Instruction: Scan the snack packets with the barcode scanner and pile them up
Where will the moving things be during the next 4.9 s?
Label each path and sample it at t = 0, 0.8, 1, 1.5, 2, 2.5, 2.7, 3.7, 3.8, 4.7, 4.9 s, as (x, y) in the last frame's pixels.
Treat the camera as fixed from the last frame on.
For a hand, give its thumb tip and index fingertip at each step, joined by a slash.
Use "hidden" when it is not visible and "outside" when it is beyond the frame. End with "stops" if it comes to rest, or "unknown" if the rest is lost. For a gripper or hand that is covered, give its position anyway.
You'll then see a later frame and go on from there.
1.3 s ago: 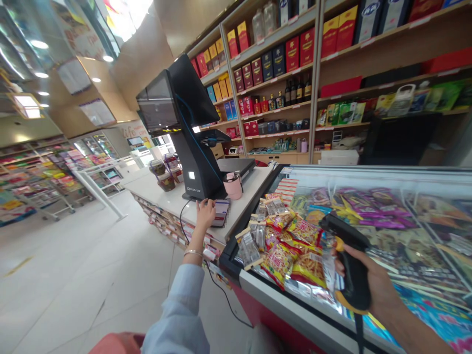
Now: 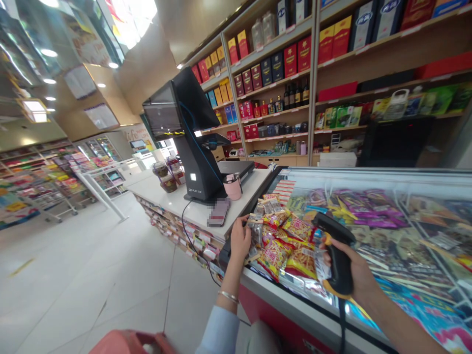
black and yellow barcode scanner: (338, 253) (343, 250) (342, 249) (370, 253) outside hidden hidden outside outside outside outside
yellow and red snack packet: hidden hidden hidden outside outside outside outside (388, 207) (377, 206) (372, 206) (371, 206)
left hand: (247, 227)/(250, 221) (247, 225)/(248, 221) (248, 225)/(249, 222) (251, 223)/(251, 218) (373, 230)/(369, 216) outside outside (394, 214)/(394, 206) (381, 215)/(385, 208) (383, 216)/(390, 208) (384, 215)/(389, 208)
right hand: (328, 240)/(325, 242) (333, 238)/(331, 241) (333, 237)/(331, 240) (358, 239)/(355, 242) outside unknown

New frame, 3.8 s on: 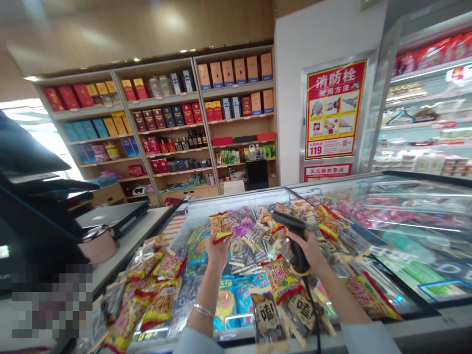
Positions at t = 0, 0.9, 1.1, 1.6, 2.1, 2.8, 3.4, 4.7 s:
black and yellow barcode scanner: (296, 240) (289, 247) (289, 246) (300, 257) (196, 282) (186, 292) (211, 290) (327, 251)
yellow and red snack packet: (221, 226) (221, 227) (221, 227) (207, 230) (100, 294) (112, 310) stops
left hand: (216, 234)/(219, 228) (215, 234)/(219, 227) (215, 234)/(219, 227) (198, 241)/(205, 230) (90, 306)/(90, 284) (87, 321)/(93, 302) (85, 312)/(90, 295) (285, 311)/(291, 266)
right hand: (286, 231)/(285, 236) (281, 242)/(279, 247) (280, 242)/(279, 246) (288, 247)/(288, 250) (184, 272)/(188, 274) (178, 281)/(181, 284) (202, 277)/(203, 281) (319, 241)/(317, 241)

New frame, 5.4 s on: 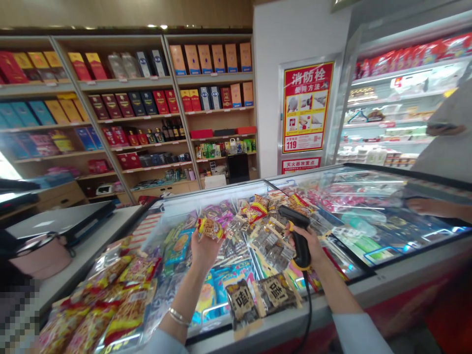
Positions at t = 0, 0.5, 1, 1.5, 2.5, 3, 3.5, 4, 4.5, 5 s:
black and yellow barcode scanner: (299, 234) (291, 234) (285, 239) (284, 240) (281, 242) (283, 241) (283, 240) (204, 279) (186, 301) (188, 300)
yellow and red snack packet: (210, 229) (211, 227) (207, 228) (207, 228) (207, 232) (208, 232) (187, 243) (52, 299) (37, 321) (60, 313)
left hand: (200, 226)/(210, 220) (207, 222)/(219, 223) (196, 222)/(215, 223) (196, 221)/(213, 224) (204, 224)/(209, 223) (205, 224)/(212, 225) (186, 229)/(197, 228) (87, 292)/(63, 277) (80, 307)/(75, 283) (77, 307)/(69, 284)
right hand: (293, 227)/(289, 228) (284, 229)/(280, 230) (275, 238)/(276, 244) (275, 239)/(276, 247) (274, 244)/(275, 250) (275, 242)/(276, 247) (273, 239)/(272, 239) (191, 273)/(195, 270) (178, 290)/(179, 292) (178, 290)/(180, 291)

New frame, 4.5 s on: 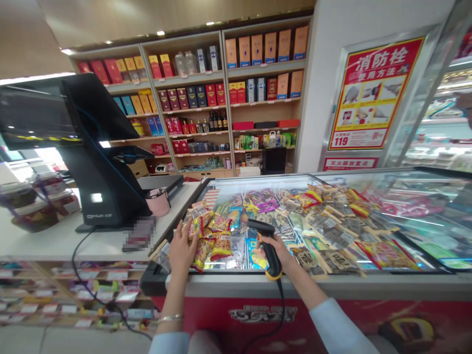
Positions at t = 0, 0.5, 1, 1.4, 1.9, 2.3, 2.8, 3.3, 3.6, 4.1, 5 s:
black and yellow barcode scanner: (267, 246) (269, 245) (296, 241) (363, 221) (370, 226) (357, 225) (359, 226) (364, 226) (357, 230) (356, 230) (346, 219)
tan and black sunflower seed packet: (306, 260) (306, 260) (306, 260) (306, 260) (306, 260) (306, 256) (295, 214) (285, 206) (283, 203) (280, 201) (276, 202)
left hand: (196, 232)/(190, 218) (196, 231)/(188, 218) (211, 220)/(202, 207) (264, 209)/(257, 195) (307, 271)/(310, 244) (309, 276)/(310, 251) (305, 220)/(299, 207) (289, 204)/(290, 201) (292, 206)/(289, 207) (288, 204)/(287, 205) (281, 205)/(282, 207)
right hand: (261, 237)/(259, 239) (262, 237)/(260, 239) (289, 231)/(284, 231) (357, 214)/(349, 214) (365, 219)/(359, 221) (352, 217)/(347, 220) (354, 218)/(347, 220) (359, 218)/(352, 220) (350, 221)/(344, 225) (349, 222)/(344, 225) (339, 214)/(337, 219)

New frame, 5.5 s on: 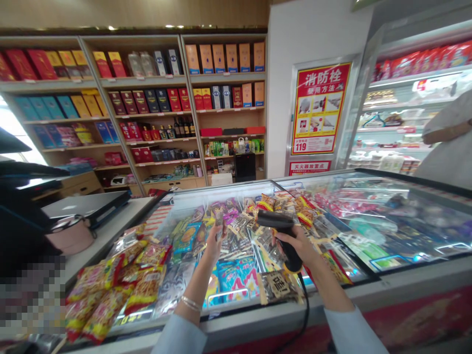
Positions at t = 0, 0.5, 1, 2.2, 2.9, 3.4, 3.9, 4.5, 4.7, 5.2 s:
black and yellow barcode scanner: (283, 238) (251, 244) (183, 271) (192, 265) (253, 252) (313, 245) (315, 242) (313, 242) (311, 242) (291, 243)
tan and black sunflower seed packet: (219, 222) (136, 235) (56, 310) (52, 322) (62, 317) stops
small clear snack packet with tan edges: hidden hidden hidden hidden hidden (266, 235) (266, 235) (271, 243) (262, 229) (221, 205)
left hand: (222, 225)/(225, 225) (135, 247)/(133, 229) (67, 304)/(40, 298) outside/(16, 320) (150, 253)/(136, 239) (256, 235)/(252, 219) (265, 246)/(259, 226) (268, 248)/(276, 237) (260, 239)/(267, 227) (227, 219)/(222, 206)
right hand: (276, 233)/(277, 237) (241, 239)/(242, 240) (171, 266)/(176, 266) (183, 259)/(184, 259) (245, 243)/(244, 243) (306, 235)/(302, 234) (310, 232)/(305, 232) (306, 233)/(303, 234) (304, 233)/(303, 238) (281, 237)/(282, 243)

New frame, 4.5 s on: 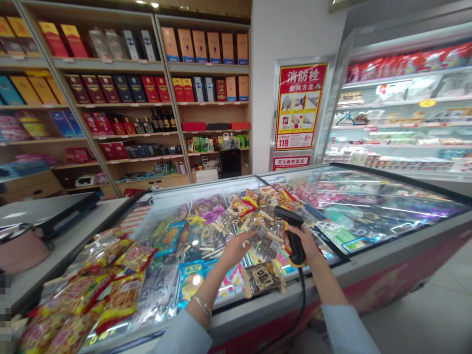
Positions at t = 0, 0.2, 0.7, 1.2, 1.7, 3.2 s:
black and yellow barcode scanner: (293, 234) (291, 235) (272, 237) (268, 234) (268, 233) (178, 258)
small clear snack packet with tan edges: (254, 238) (246, 225) (202, 204) (200, 205) (198, 203) hidden
left hand: (251, 244)/(259, 232) (244, 236)/(250, 223) (209, 219)/(203, 205) (208, 217)/(201, 204) (207, 217)/(200, 204) (84, 276)/(72, 271)
right hand: (287, 226)/(284, 227) (285, 226)/(283, 231) (262, 232)/(264, 238) (259, 230)/(260, 236) (259, 230)/(260, 234) (170, 249)/(170, 252)

